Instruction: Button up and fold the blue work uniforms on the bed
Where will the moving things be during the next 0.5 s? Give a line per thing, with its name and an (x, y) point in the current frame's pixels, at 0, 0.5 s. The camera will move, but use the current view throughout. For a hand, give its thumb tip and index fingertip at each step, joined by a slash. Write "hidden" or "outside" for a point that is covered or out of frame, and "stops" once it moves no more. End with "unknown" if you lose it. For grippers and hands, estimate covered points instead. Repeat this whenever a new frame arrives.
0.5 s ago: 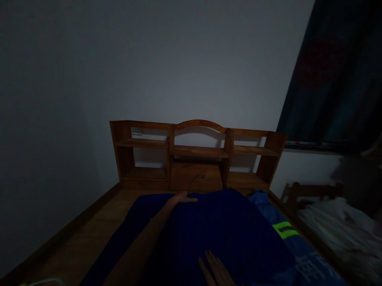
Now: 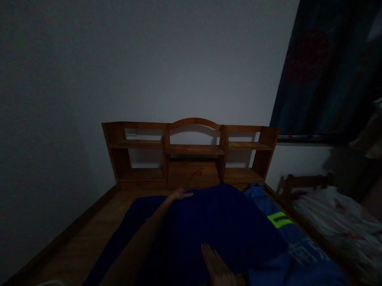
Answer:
left hand: (193, 194)/(189, 197) (181, 165)/(181, 172)
right hand: (218, 269)/(205, 248) (235, 247)/(225, 213)

